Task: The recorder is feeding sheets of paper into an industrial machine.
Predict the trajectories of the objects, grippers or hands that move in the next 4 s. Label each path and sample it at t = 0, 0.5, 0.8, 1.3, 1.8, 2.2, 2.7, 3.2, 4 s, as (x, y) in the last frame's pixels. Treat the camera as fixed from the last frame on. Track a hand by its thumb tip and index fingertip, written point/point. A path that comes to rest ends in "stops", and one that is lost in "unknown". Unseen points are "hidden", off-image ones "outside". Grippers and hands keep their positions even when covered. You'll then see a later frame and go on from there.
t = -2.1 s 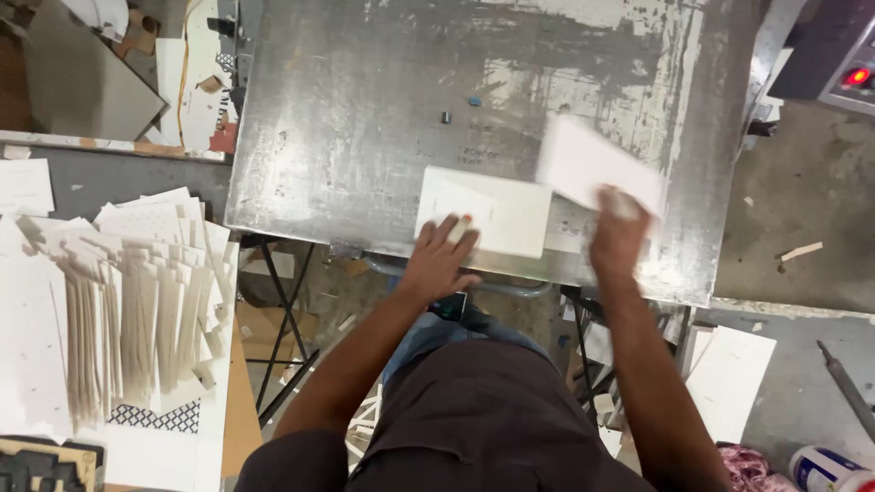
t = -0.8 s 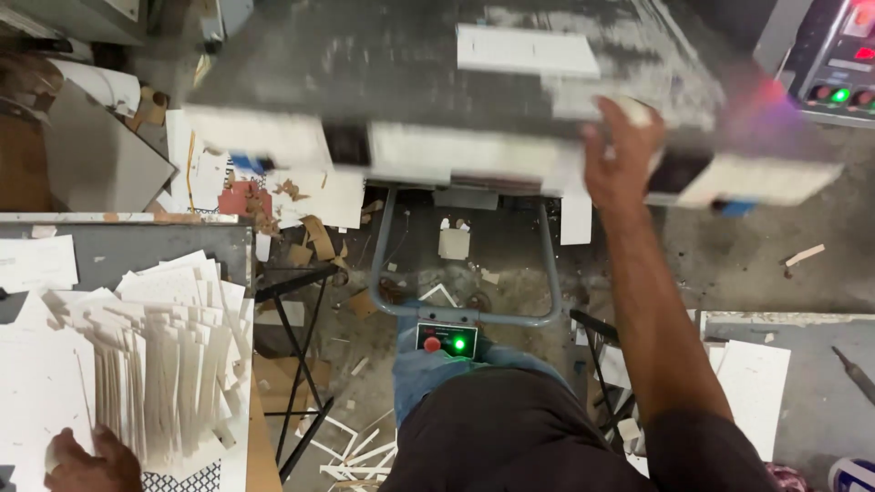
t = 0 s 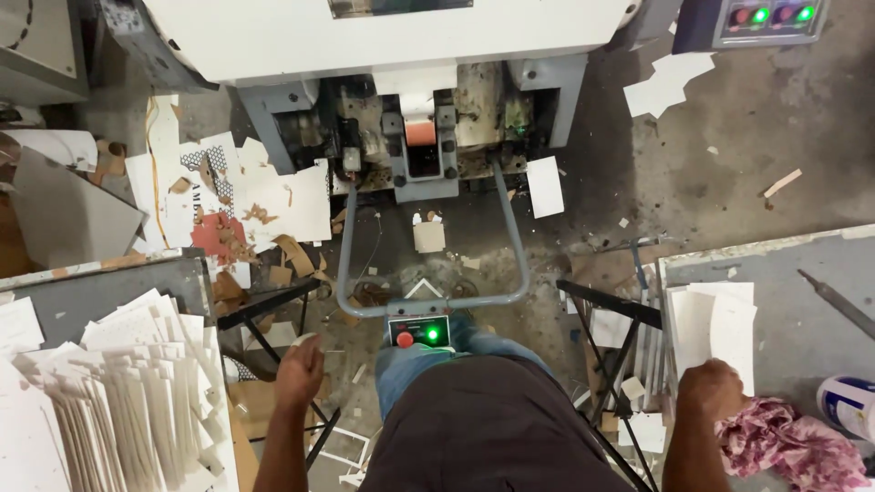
white dotted paper sheet: (398, 53) (398, 53) (398, 53) (428, 185) (366, 290) (112, 349) (14, 462) (31, 442) (31, 442)
white dotted paper sheet: (716, 335) (690, 349) (672, 368) (624, 187) (421, 181) (421, 173) (410, 84) hidden hidden
white dotted paper sheet: hidden hidden hidden (673, 338) (673, 338) (673, 338) (673, 338) (673, 338) (709, 356)
left hand: (319, 351)/(317, 334) (341, 323)/(344, 306) (390, 255)/(402, 236) (452, 246)/(434, 205) (364, 322)/(375, 296) (101, 404)/(108, 380) outside/(55, 490) (231, 392)/(223, 371) (349, 293)/(355, 275)
right hand: (704, 369)/(703, 383) (690, 396)/(689, 396) (695, 369)/(699, 380) (651, 239)/(651, 235) (452, 214)/(434, 197) (445, 214)/(430, 189) (424, 116)/(432, 77) (605, 277)/(635, 255) (740, 390)/(743, 403)

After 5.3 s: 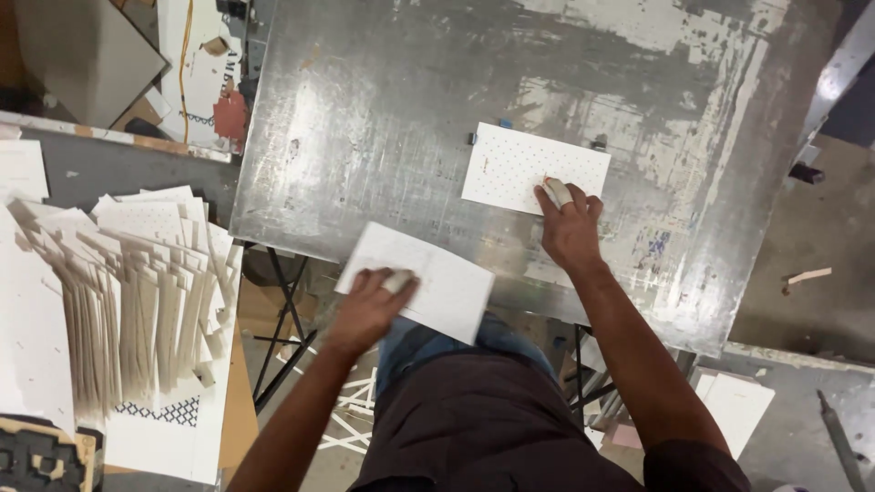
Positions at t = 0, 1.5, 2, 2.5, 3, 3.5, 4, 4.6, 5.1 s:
white dotted paper sheet: (416, 282) (2, 324) (2, 324) (2, 324) (2, 324) (2, 324) (2, 324) hidden hidden
white dotted paper sheet: (536, 171) hidden hidden hidden (511, 190) (407, 278) (35, 289) (19, 343) (19, 343)
white dotted paper sheet: (731, 410) hidden (670, 408) (661, 326) (645, 173) (508, 175) (516, 172) (572, 13) hidden
left hand: (387, 300)/(414, 278) (298, 324)/(300, 302) (322, 285)/(335, 267) (439, 203)/(467, 189) (509, 247)/(506, 191) (391, 307)/(413, 280) (55, 348)/(59, 327) (125, 350)/(97, 330) (311, 301)/(316, 280)

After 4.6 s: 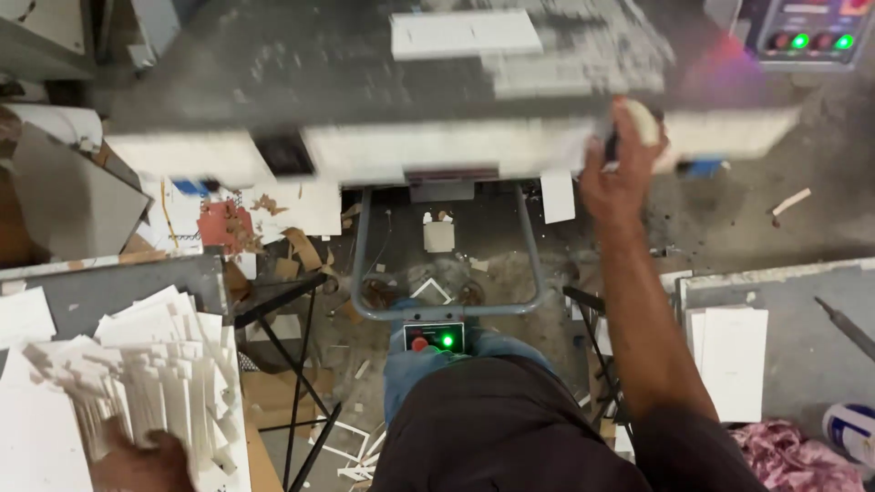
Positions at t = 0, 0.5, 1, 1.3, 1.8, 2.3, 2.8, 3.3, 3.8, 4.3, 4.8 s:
white dotted paper sheet: (465, 33) hidden hidden hidden (471, 134) (440, 273) (312, 301) (64, 441) (42, 386) hidden hidden
white dotted paper sheet: (731, 364) (729, 354) (734, 362) (720, 372) (732, 174) (482, 185) (473, 175) (477, 159) hidden hidden hidden
white dotted paper sheet: hidden hidden hidden hidden (713, 358) (713, 358) (713, 358) (713, 358) (713, 358) (729, 359) (727, 372)
left hand: (154, 442)/(126, 428) (322, 352)/(322, 332) (346, 335)/(348, 314) (371, 286)/(376, 268) (490, 184)/(481, 141) (436, 310)/(443, 280) (297, 332)/(311, 297) (125, 471)/(111, 454) (194, 422)/(181, 397) (308, 337)/(309, 314) (343, 297)/(350, 276)
right hand: (588, 140)/(612, 109) (677, 368)/(736, 366) (707, 386)/(713, 387) (760, 399)/(758, 398) (747, 233)/(746, 225) (502, 223)/(484, 200) (487, 210)/(471, 189) (458, 178)/(475, 139) (597, 199)/(621, 166) (680, 375)/(716, 368) (771, 390)/(768, 391)

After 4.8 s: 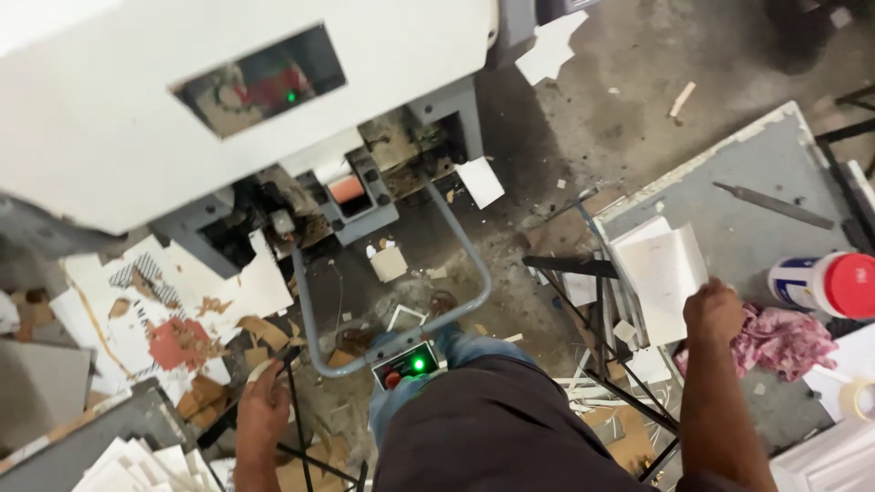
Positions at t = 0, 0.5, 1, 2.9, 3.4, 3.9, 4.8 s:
white dotted paper sheet: hidden (312, 149) (371, 302) outside stops
white dotted paper sheet: (669, 284) (625, 146) (365, 230) hidden hidden hidden (337, 349)
white dotted paper sheet: hidden hidden (624, 288) hidden hidden (687, 144) (366, 222)
left hand: (279, 386)/(277, 362) (357, 205)/(347, 170) (398, 347)/(376, 310) (249, 483)/(231, 465) (264, 454)/(256, 430) (293, 278)/(301, 251) (363, 380)/(361, 345)
right hand: (708, 285)/(708, 286) (655, 194)/(650, 177) (408, 246)/(384, 238) unknown

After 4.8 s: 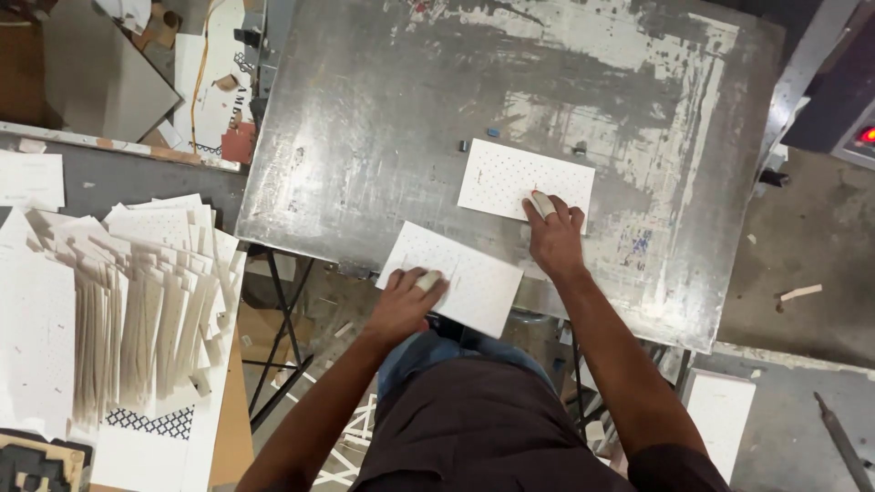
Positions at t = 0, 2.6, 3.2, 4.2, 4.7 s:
white dotted paper sheet: (450, 279) (41, 329) (41, 329) (41, 329) hidden
white dotted paper sheet: (526, 186) hidden (514, 213) (283, 238) (39, 333)
white dotted paper sheet: (716, 421) hidden (627, 187) (518, 177) (550, 74)
left hand: (424, 310)/(443, 282) (434, 227)/(460, 211) (505, 269)/(502, 220) (253, 274)/(265, 249) (85, 376)/(87, 370)

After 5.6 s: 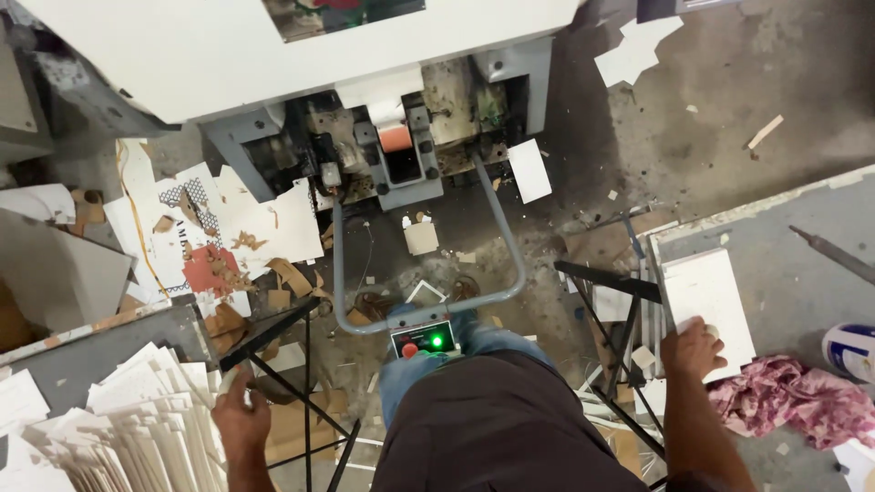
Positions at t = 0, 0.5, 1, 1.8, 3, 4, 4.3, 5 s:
white dotted paper sheet: hidden hidden (390, 158) (349, 319) outside stops
white dotted paper sheet: (708, 312) (701, 302) (653, 186) (363, 185) hidden hidden (308, 86) (371, 261)
white dotted paper sheet: hidden hidden (640, 315) (640, 315) hidden hidden (674, 318) (396, 199)
left hand: (251, 392)/(245, 370) (287, 333)/(287, 306) (400, 206)/(386, 170) (318, 349)/(337, 317) (176, 458)/(152, 433) (320, 365)/(329, 345) (339, 326)/(346, 304) (421, 313)/(397, 267)
right hand: (670, 331)/(695, 326) (736, 308)/(741, 318) (691, 190)/(680, 193) (421, 207)/(405, 197) unknown

